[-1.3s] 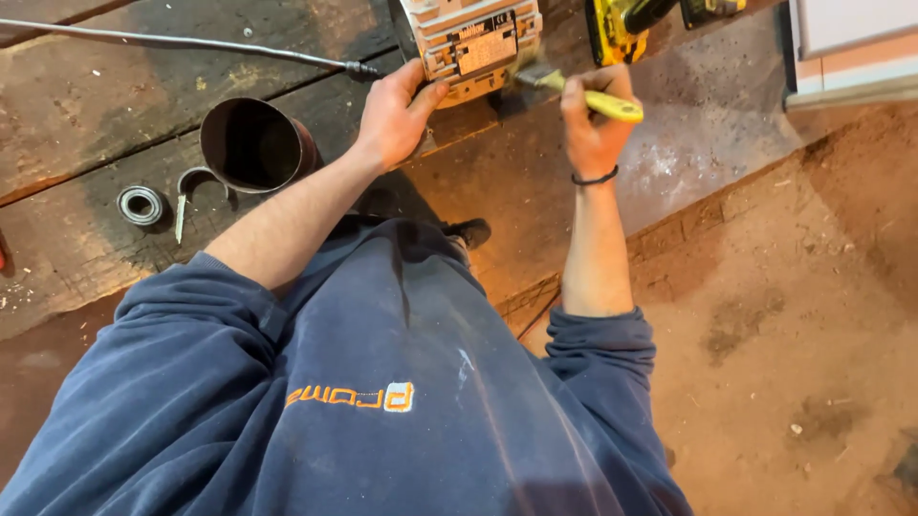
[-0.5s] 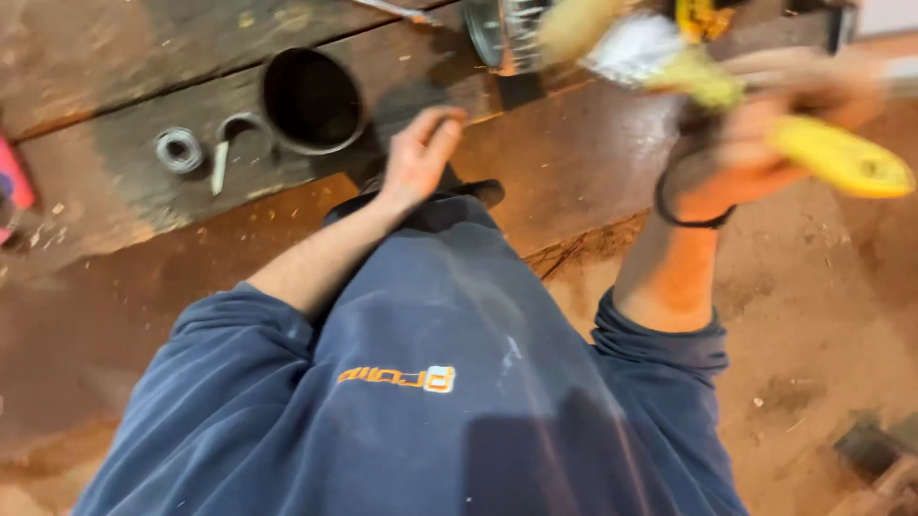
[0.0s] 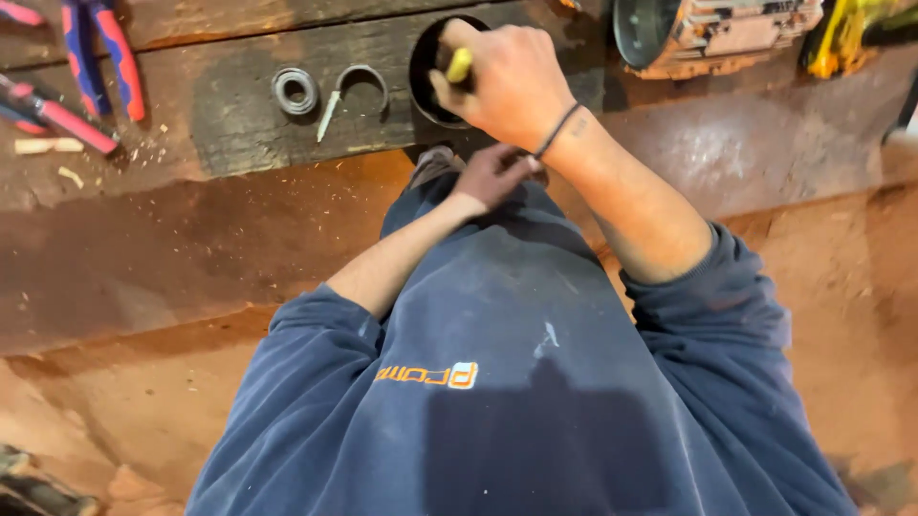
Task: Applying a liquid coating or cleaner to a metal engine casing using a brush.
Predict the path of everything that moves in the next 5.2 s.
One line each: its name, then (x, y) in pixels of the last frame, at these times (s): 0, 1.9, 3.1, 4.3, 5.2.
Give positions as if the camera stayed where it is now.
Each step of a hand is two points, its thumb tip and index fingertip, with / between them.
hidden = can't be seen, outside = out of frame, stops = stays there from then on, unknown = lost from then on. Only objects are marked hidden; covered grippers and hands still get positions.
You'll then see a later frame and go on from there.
yellow-handled paintbrush: (459, 62) outside hidden outside hidden
finned metal motor casing: (714, 34) outside outside outside outside
left hand: (534, 166)/(536, 162) (654, 69)/outside (661, 67)/(662, 1) (659, 61)/outside (627, 79)/(632, 13)
right hand: (435, 86)/(454, 64) outside unknown

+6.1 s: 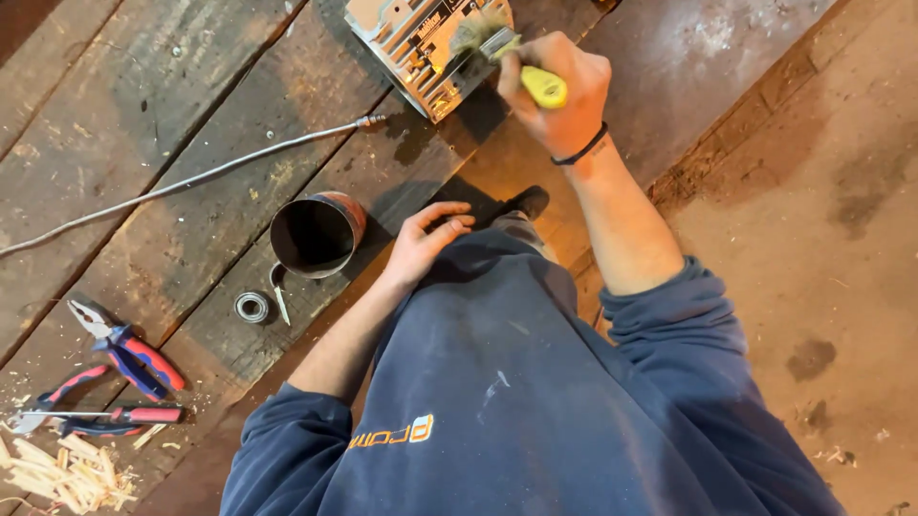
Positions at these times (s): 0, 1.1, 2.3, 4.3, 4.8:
yellow-handled paintbrush: (514, 59) (460, 110) (512, 116) (497, 79) (419, 99)
finned metal motor casing: (430, 46) (430, 46) (430, 46) (399, 34) (392, 25)
left hand: (459, 226)/(467, 209) (445, 216)/(452, 204) (424, 214)/(430, 202) outside (409, 13)/outside
right hand: (481, 88)/(491, 89) (447, 101)/(468, 99) (522, 106)/(531, 109) (499, 76)/(512, 73) (414, 129)/(411, 133)

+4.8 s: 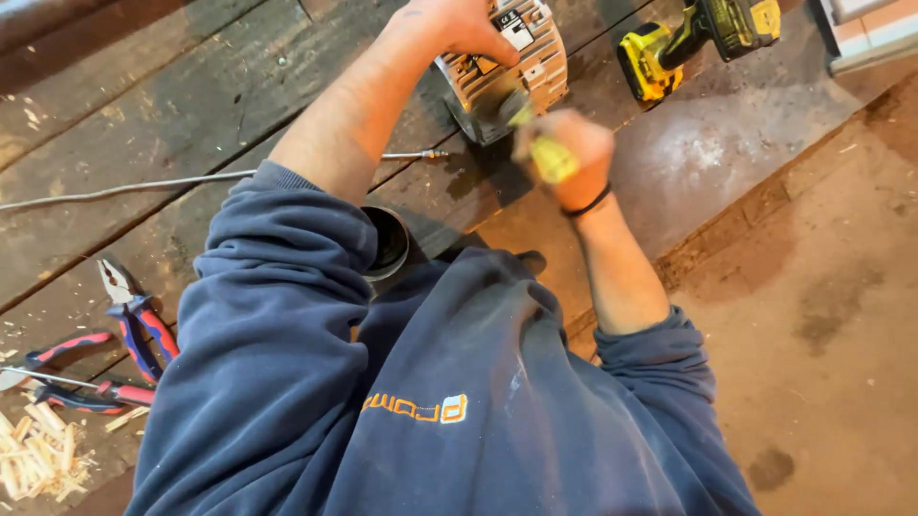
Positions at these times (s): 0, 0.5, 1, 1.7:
yellow-handled paintbrush: (529, 129) (505, 143) (508, 135) (503, 156)
left hand: (513, 64)/(504, 27) (506, 52)/(487, 16) (502, 45)/(479, 16) (503, 40)/(480, 9)
right hand: (516, 154)/(515, 156) (500, 153)/(508, 147) (505, 139)/(515, 131) (485, 152)/(498, 146)

